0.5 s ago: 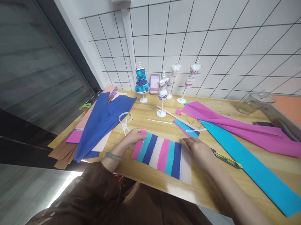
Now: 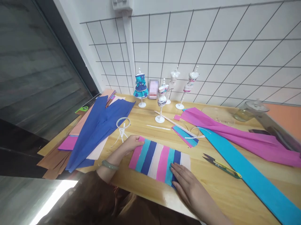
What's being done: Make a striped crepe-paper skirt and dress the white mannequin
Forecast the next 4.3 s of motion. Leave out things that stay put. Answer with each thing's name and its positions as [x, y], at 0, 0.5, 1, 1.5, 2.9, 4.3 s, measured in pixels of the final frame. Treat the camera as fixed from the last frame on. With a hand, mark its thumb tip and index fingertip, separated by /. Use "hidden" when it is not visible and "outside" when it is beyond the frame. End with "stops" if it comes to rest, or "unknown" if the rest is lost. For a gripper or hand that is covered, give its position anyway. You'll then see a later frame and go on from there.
white mini mannequin with blue and pink paper marks: [162, 98] [162, 98] [162, 98] [162, 98] [164, 98] [137, 111]
left hand: [148, 143]/[146, 143] [148, 142]/[147, 142] [137, 128]/[138, 127] [126, 128]/[126, 127] [138, 126]/[138, 135] [140, 124]/[143, 124]
right hand: [174, 182]/[170, 168] [183, 168]/[177, 158] [181, 149]/[181, 143] [186, 155]/[183, 154] [157, 117]/[158, 114] [174, 146]/[173, 144]

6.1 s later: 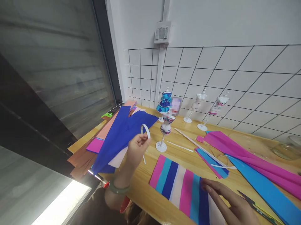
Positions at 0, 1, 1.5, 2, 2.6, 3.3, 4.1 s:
roll of white double-sided tape: [145, 133] [184, 165] [175, 156] [171, 157] [161, 152] [174, 162] [191, 166]
left hand: [151, 140]/[149, 138] [192, 180]/[188, 179] [183, 166]/[178, 166] [180, 168]/[174, 166] [168, 162]/[164, 160] [183, 169]/[177, 167] [182, 169]/[178, 163]
right hand: [206, 189]/[199, 182] [203, 160]/[203, 163] [199, 168]/[194, 160] [178, 187]/[170, 175] [168, 203]/[163, 176] [187, 188]/[184, 164] [194, 187]/[186, 178]

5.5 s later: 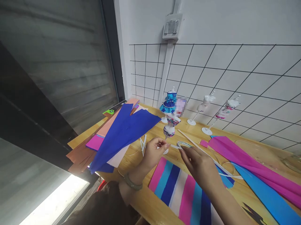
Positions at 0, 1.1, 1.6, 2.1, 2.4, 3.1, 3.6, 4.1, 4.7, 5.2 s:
white mini mannequin with blue and pink paper marks: [170, 127] [171, 126] [191, 121] [219, 117] [218, 118] [219, 120] stops
roll of white double-sided tape: [184, 147] [179, 148] [197, 154] [218, 153] [218, 153] [218, 155] [218, 154] [217, 153] stops
left hand: [169, 145]/[167, 146] [169, 142]/[163, 129] [185, 135]/[183, 137] [210, 135]/[204, 135] [209, 134]/[204, 136] [209, 136]/[204, 138] [207, 133]/[205, 138] [208, 131]/[202, 138] [206, 131]/[201, 139] [205, 131]/[200, 139]
right hand: [181, 153]/[179, 149] [175, 147]/[176, 147] [195, 147]/[196, 149] [217, 141]/[219, 148] [217, 141]/[221, 149] [217, 141]/[221, 150] [218, 141]/[221, 150] [215, 142]/[218, 150] [213, 142]/[216, 149] [214, 141]/[214, 148]

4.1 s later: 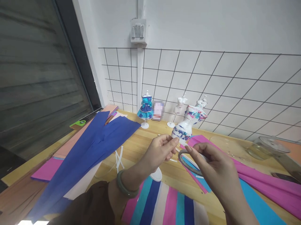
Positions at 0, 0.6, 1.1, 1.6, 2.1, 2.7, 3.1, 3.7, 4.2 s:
white mini mannequin with blue and pink paper marks: [187, 124] [186, 124] [186, 125] [187, 126] [188, 126] [189, 125] [188, 125] [190, 128] [191, 129]
left hand: [179, 138]/[176, 146] [177, 137]/[174, 148] [176, 137]/[173, 147] [177, 137]/[174, 148] [177, 138]/[174, 148] [177, 137]/[174, 148] [176, 136]/[173, 147] [177, 138]/[179, 149] [175, 139]/[183, 151]
right hand: [188, 148]/[192, 157] [186, 149]/[191, 157] [186, 147]/[189, 155] [187, 146]/[188, 153] [189, 146]/[187, 153] [189, 148]/[189, 158] [188, 148]/[190, 159] [188, 147]/[188, 155] [189, 148]/[187, 153]

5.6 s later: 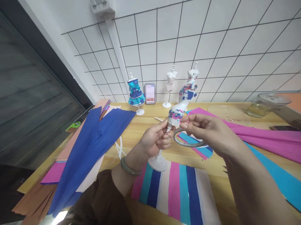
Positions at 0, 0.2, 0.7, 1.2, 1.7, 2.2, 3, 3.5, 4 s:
white mini mannequin with blue and pink paper marks: [182, 105] [184, 107] [187, 109] [183, 108] [176, 106] [174, 105] [174, 104] [177, 105] [181, 105]
roll of white double-sided tape: [189, 138] [188, 140] [191, 141] [185, 139] [183, 136] [181, 137] [181, 137] [184, 138] [183, 136]
left hand: [167, 121]/[174, 131] [168, 123]/[176, 133] [169, 122]/[177, 133] [174, 121]/[173, 122] [167, 118]/[168, 125] [165, 117]/[167, 125] [166, 116]/[168, 125] [167, 116]/[170, 126] [167, 122]/[165, 115]
right hand: [182, 126]/[179, 124] [180, 127]/[174, 119] [182, 128]/[173, 126] [176, 125]/[173, 128] [176, 125]/[171, 126] [174, 124]/[172, 125] [175, 124]/[172, 123] [176, 125]/[172, 126] [176, 123]/[176, 128]

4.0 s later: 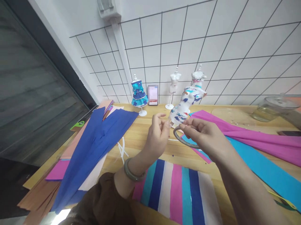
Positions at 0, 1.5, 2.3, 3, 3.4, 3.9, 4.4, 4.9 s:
white mini mannequin with blue and pink paper marks: [184, 107] [175, 100] [176, 101] [177, 101] [181, 101] [181, 103] [179, 106] [174, 102]
roll of white double-sided tape: [187, 137] [183, 131] [186, 131] [188, 128] [184, 129] [184, 131] [186, 138] [185, 136]
left hand: [170, 123]/[168, 116] [171, 122]/[171, 119] [168, 122]/[167, 115] [171, 122]/[170, 117] [176, 125]/[174, 122] [177, 126]/[175, 124] [180, 126]/[176, 125] [165, 117]/[168, 111]

